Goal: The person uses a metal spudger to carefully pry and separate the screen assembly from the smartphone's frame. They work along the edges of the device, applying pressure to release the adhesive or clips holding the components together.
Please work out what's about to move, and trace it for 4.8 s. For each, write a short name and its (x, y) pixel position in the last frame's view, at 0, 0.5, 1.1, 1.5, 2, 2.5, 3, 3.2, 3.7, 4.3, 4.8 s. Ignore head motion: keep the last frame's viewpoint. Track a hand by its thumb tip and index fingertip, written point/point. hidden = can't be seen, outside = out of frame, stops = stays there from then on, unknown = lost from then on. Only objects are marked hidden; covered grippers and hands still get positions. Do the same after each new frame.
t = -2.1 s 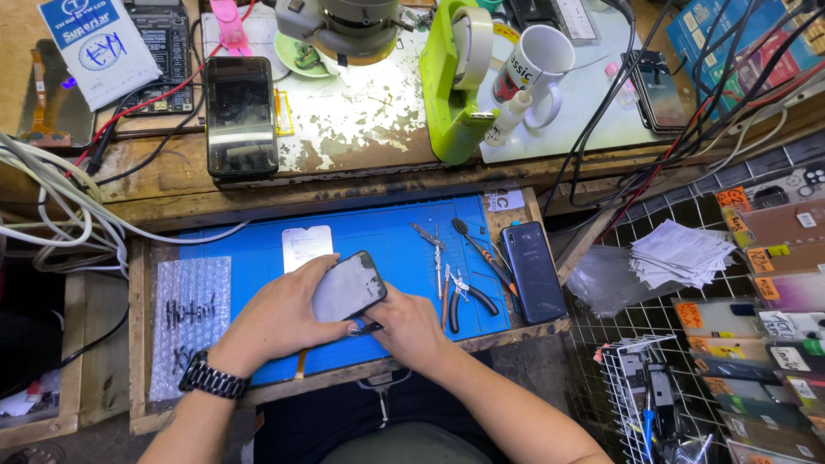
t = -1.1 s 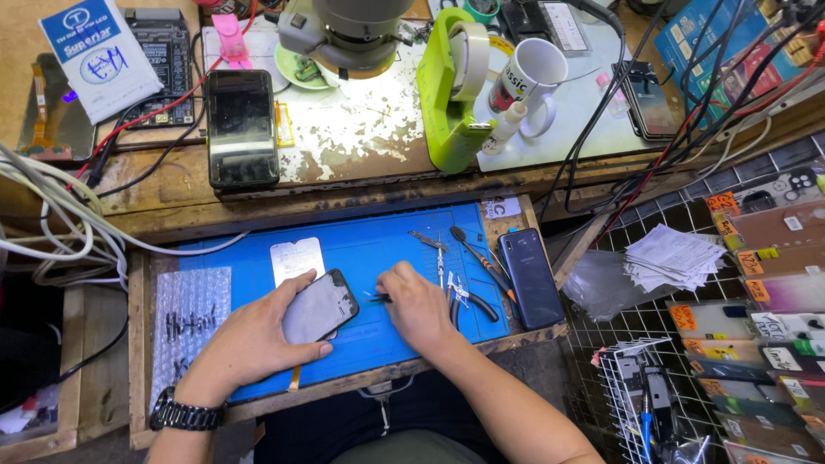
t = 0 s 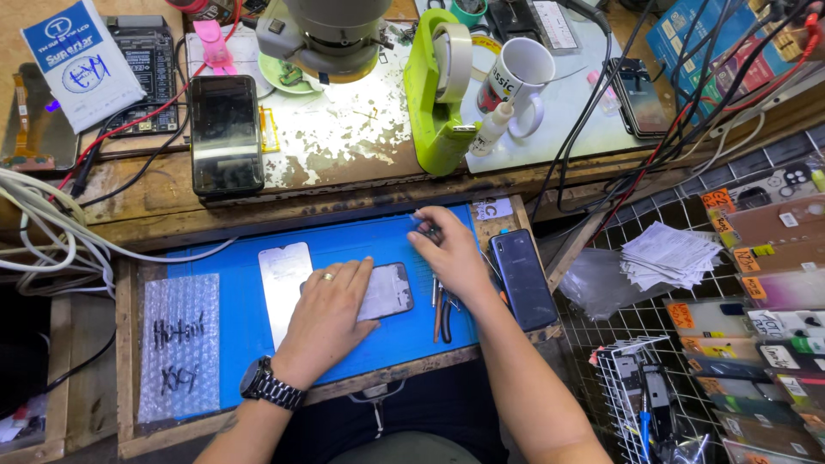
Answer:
thin dark metal spudger: (425, 228) (425, 292) (414, 275) (414, 277) (410, 280) (409, 278) (410, 276) (410, 276) (406, 277) (408, 276) (418, 279)
left hand: (375, 325)/(368, 258) (359, 330)/(343, 265) (337, 337)/(322, 270) (330, 337)/(315, 273) (332, 338)/(318, 277) (332, 338)/(317, 278) (333, 337)/(314, 279) stops
right hand: (412, 236)/(417, 216) (436, 308)/(432, 288) (423, 291)/(418, 270) (422, 291)/(417, 270) (418, 294)/(412, 272) (418, 292)/(413, 271) (420, 292)/(416, 272) (420, 292)/(415, 272) (417, 292)/(410, 272) (419, 293)/(412, 271) (425, 296)/(420, 274)

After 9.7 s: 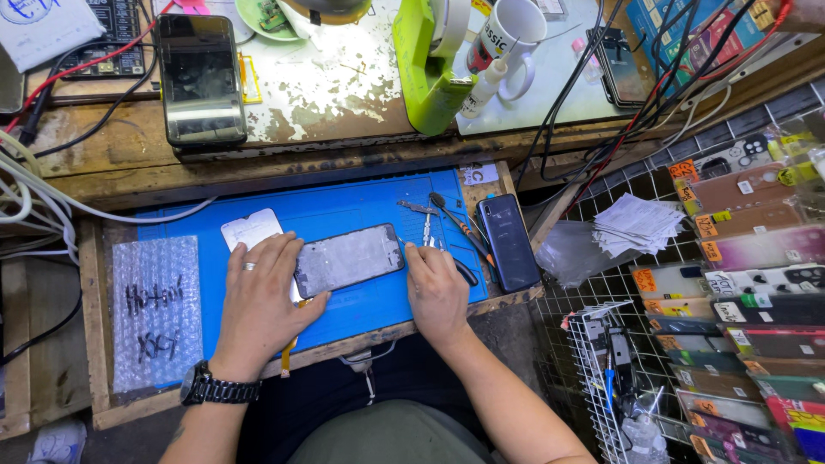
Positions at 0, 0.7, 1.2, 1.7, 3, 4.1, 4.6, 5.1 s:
thin dark metal spudger: (407, 245) (405, 244) (426, 242) (433, 230) (405, 233) (415, 247) (418, 252) (422, 258)
left hand: (325, 296)/(297, 243) (326, 296)/(298, 242) (339, 311)/(301, 256) (340, 314)/(306, 263) (336, 312)/(299, 262) (337, 310)/(299, 271) stops
right hand: (412, 268)/(408, 243) (412, 265)/(407, 240) (426, 258)/(419, 241) (418, 236)/(418, 225) (392, 234)/(398, 230) (399, 243)/(405, 240) (403, 247)/(408, 244) (407, 254)/(413, 252)

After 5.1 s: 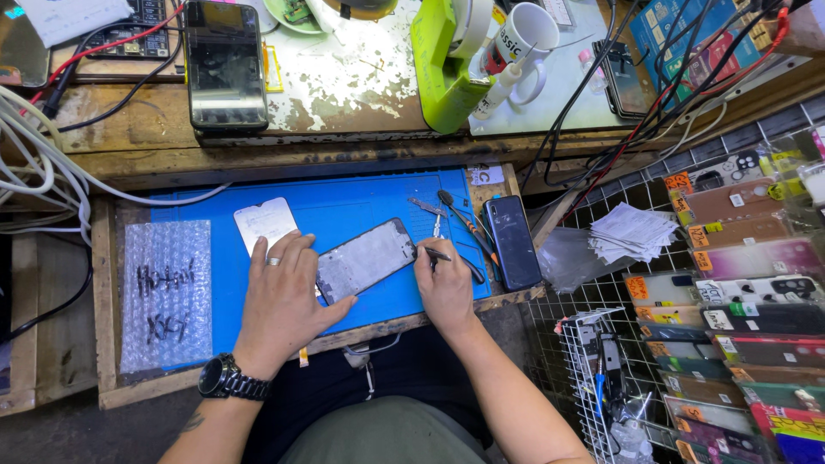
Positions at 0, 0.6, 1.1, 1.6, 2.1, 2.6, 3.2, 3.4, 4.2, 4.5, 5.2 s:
thin dark metal spudger: (434, 254) (439, 260) (447, 270) (444, 263) (442, 261) (440, 256) (436, 251) (434, 250) (436, 254) (440, 253) (422, 244)
right hand: (420, 249)/(425, 248) (424, 257)/(429, 252) (430, 265)/(435, 259) (428, 261)/(432, 252) (425, 258)/(431, 252) (425, 253)/(429, 246) (421, 248)/(425, 241) (419, 246)/(425, 240) (421, 251)/(428, 249) (423, 252)/(431, 249) (411, 245)/(416, 235)

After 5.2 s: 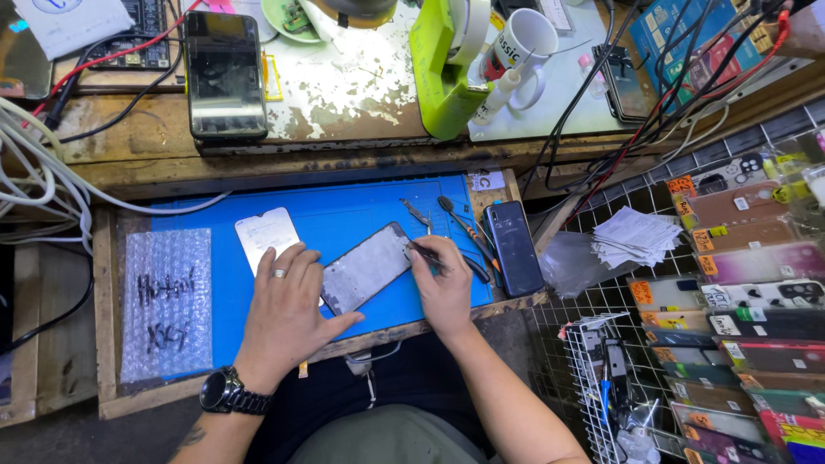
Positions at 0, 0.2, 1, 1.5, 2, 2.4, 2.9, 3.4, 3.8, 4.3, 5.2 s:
thin dark metal spudger: (425, 251) (420, 243) (414, 241) (404, 249) (403, 247) (397, 255) (411, 238) (408, 240) (404, 247) (405, 243) (409, 238)
left hand: (358, 319)/(319, 272) (360, 329)/(331, 276) (351, 324)/(335, 282) (350, 321)/(334, 279) (348, 320)/(334, 281) (349, 320)/(335, 280) (350, 321)/(336, 279) (350, 321)/(335, 283) (351, 321)/(335, 285) (350, 323)/(335, 286) (354, 322)/(348, 272)
right hand: (414, 253)/(419, 243) (404, 238)/(411, 233) (403, 234)/(408, 229) (393, 244)/(397, 242) (395, 242)/(399, 240) (387, 250)/(392, 244) (403, 232)/(406, 228) (401, 234)/(403, 229) (395, 239)/(400, 237) (397, 239)/(398, 234) (399, 231)/(401, 230)

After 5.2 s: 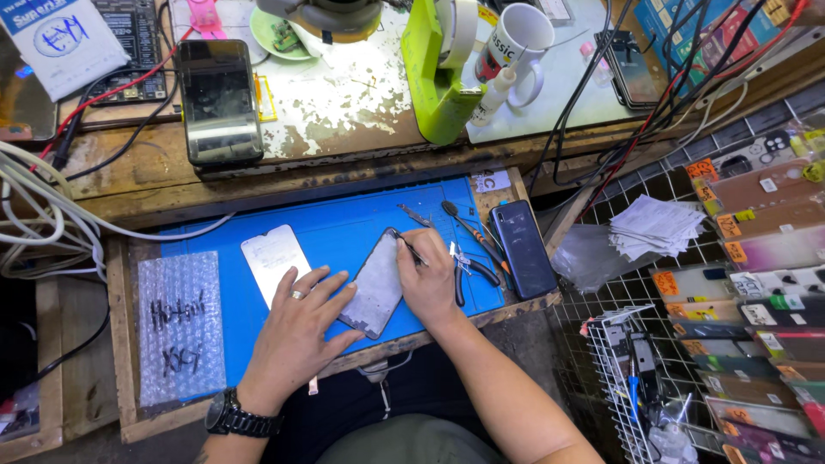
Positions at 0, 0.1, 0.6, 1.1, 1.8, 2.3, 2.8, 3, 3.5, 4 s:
thin dark metal spudger: (411, 250) (412, 250) (410, 252) (410, 253) (410, 255) (405, 259) (408, 257) (407, 258) (402, 254) (381, 297)
right hand: (401, 243)/(403, 242) (402, 244)/(404, 243) (398, 245)/(402, 242) (399, 246)/(403, 244) (400, 247)/(402, 244) (393, 250)/(396, 248) (396, 250)/(399, 248) (395, 250)/(400, 249) (397, 252)/(398, 248) (371, 298)/(376, 295)

